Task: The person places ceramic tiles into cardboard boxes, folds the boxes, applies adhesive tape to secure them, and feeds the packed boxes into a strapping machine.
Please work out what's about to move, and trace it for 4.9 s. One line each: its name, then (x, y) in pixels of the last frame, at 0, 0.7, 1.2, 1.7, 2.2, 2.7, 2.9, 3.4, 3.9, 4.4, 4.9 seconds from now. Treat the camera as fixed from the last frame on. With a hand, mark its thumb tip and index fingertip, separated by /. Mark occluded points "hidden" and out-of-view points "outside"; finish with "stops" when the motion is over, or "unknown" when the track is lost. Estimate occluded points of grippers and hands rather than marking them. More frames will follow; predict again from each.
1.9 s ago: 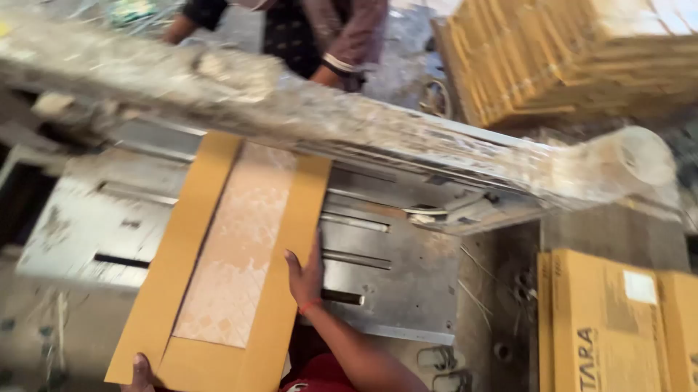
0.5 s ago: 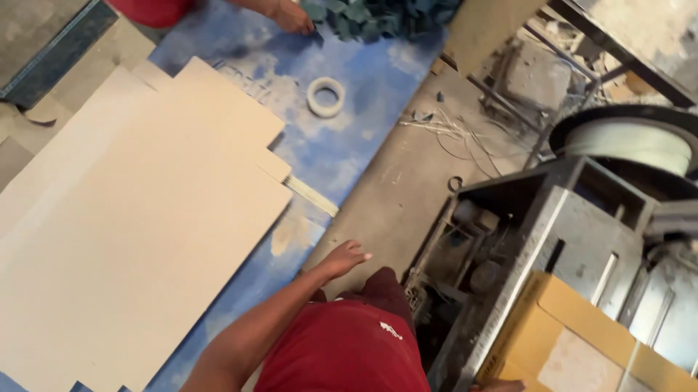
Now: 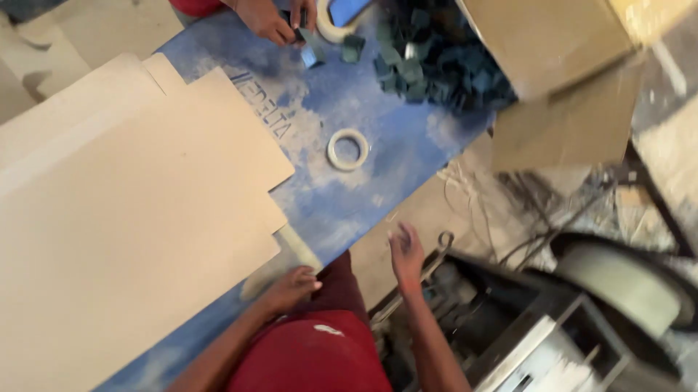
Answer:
dark green plastic corner protector: hidden hidden (284, 198) (140, 349) (217, 288) (286, 292) (248, 310) (77, 369) (42, 347) (51, 351) (57, 338)
dark green plastic corner protector: hidden (387, 57) (301, 188) (211, 311) (282, 306) (297, 275) (258, 290) (244, 388) (255, 260) (276, 195) (285, 180)
left hand: (318, 286)/(313, 272) (301, 256)/(291, 250) (257, 259)/(229, 220) (135, 351)/(138, 335) (222, 290)/(221, 279) (296, 277)/(305, 275) (240, 294)/(263, 284) (70, 374)/(73, 364) (35, 351)/(40, 342) (45, 358)/(49, 346) (52, 345)/(55, 334)
right hand: (392, 236)/(402, 224) (400, 54)/(389, 45) (294, 187)/(300, 177) (207, 308)/(209, 298) (276, 305)/(277, 294) (302, 271)/(300, 271) (258, 290)/(252, 284) outside/(243, 378) (259, 270)/(262, 252) (273, 198)/(276, 190) (286, 176)/(273, 182)

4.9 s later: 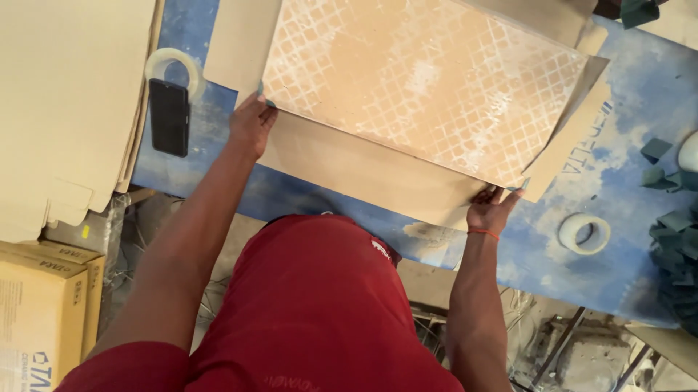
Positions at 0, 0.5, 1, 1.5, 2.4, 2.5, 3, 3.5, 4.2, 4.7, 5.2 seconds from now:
yellow folding cardboard tile box: (404, 103) (404, 103) (404, 103) (404, 103) (406, 102) (408, 98) (426, 98) (454, 91) (430, 98) (484, 229) outside
stack of beige lattice-backed tiles: (420, 78) (420, 78) (420, 78) (420, 78) (420, 78) (420, 78) (420, 78) (420, 78) (416, 99) (450, 213) outside
dark green plastic corner protector: (516, 191) (514, 191) (516, 186) (508, 187) (494, 198) hidden hidden hidden hidden hidden hidden
left hand: (262, 98)/(263, 90) (261, 96)/(262, 90) (270, 91)/(271, 84) (258, 95)/(256, 91) (252, 105)/(242, 86) (264, 111)/(238, 84) (309, 84)/(257, 82) (311, 153)/(296, 91) outside (494, 84)/(467, 74) (480, 298)/(466, 270)
right hand: (526, 192)/(501, 178) (521, 195)/(498, 185) (522, 195)/(516, 183) (514, 196)/(511, 188) (497, 201)/(500, 197) (489, 208)/(505, 194) (494, 199)/(498, 194) (493, 192)/(511, 183) (488, 178)/(515, 165) (450, 258)/(476, 245) outside

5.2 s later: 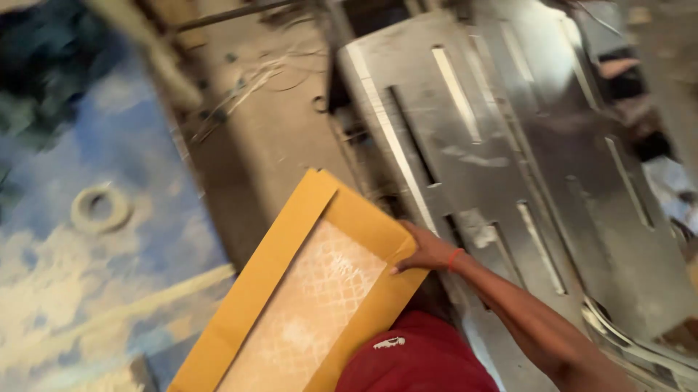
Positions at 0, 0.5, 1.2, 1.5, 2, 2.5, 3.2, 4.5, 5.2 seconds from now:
yellow folding cardboard tile box: (300, 316) (439, 219) (447, 219) (446, 224) (446, 225) (441, 211) (539, 165) (399, 172) hidden
stack of beige lattice-backed tiles: (299, 324) (437, 218) (440, 218) (438, 220) (443, 216) (437, 210) (537, 161) hidden hidden
left hand: (169, 340)/(174, 338) (314, 222)/(284, 199) (405, 188)/(397, 156) (404, 188)/(395, 155) (343, 217)/(322, 188) (315, 210)/(308, 202) (424, 167)/(377, 152) (237, 292)/(243, 285) (200, 301)/(208, 300)
right hand: (395, 273)/(394, 222) (535, 217)/(569, 190) (485, 238)/(524, 253) (486, 238)/(525, 253) (471, 251)/(507, 260) (465, 250)/(497, 258) (492, 228)/(523, 234) (291, 224)/(297, 208) (5, 167)/outside

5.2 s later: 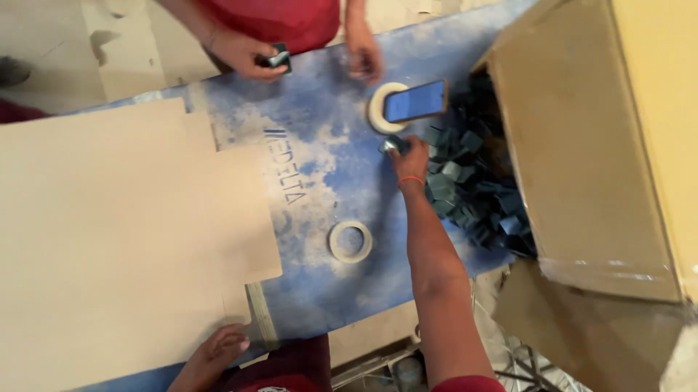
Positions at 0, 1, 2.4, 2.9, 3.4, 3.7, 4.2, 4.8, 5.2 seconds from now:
dark green plastic corner protector: (394, 145) (139, 363) outside outside outside outside outside outside outside
dark green plastic corner protector: hidden hidden outside outside (255, 301) (253, 279) (256, 262) (254, 267) (245, 271)
left hand: (243, 343)/(242, 328) (136, 372)/(142, 334) outside outside outside outside outside outside outside
right hand: (393, 149)/(406, 136) (227, 329)/(223, 317) outside outside (260, 310)/(262, 306) (253, 282)/(257, 276) (257, 263)/(255, 258) (253, 272)/(258, 265) (244, 277)/(253, 267)

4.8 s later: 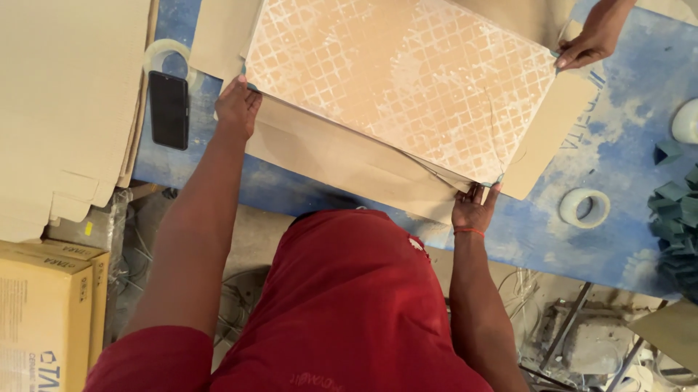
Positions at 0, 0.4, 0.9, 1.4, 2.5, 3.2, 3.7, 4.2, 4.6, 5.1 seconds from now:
yellow folding cardboard tile box: (393, 87) (393, 87) (382, 97) (397, 77) (423, 77) (394, 90) (428, 217) (420, 371) outside outside
stack of beige lattice-backed tiles: (398, 74) (398, 74) (398, 74) (398, 74) (424, 86) (396, 89) (432, 225) (418, 373) outside outside
left hand: (242, 79)/(245, 77) (246, 84)/(245, 83) (240, 85)/(216, 84) (287, 99)/(245, 71) (298, 128)/(284, 75) outside unknown
right hand: (501, 187)/(489, 183) (500, 187)/(496, 183) (496, 184)/(508, 197) (476, 203)/(496, 181) (476, 179)/(490, 167) (464, 172)/(488, 156) (426, 280)/(446, 265) outside outside outside

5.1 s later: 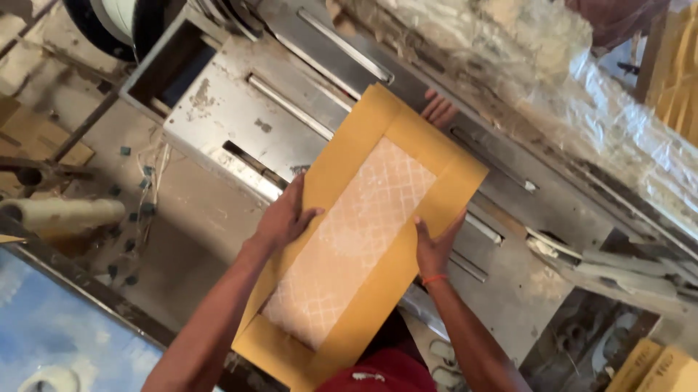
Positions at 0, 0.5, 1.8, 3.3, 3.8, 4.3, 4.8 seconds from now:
yellow folding cardboard tile box: (351, 242) (350, 250) (342, 253) (303, 210) hidden hidden hidden
left hand: (322, 209)/(300, 170) (325, 206)/(301, 167) (227, 310)/(229, 299) (226, 353)/(231, 336) outside outside outside
right hand: (414, 217)/(464, 205) (419, 214)/(467, 201) (393, 258)/(430, 246) (320, 289)/(322, 263) (12, 352)/(1, 341) outside outside

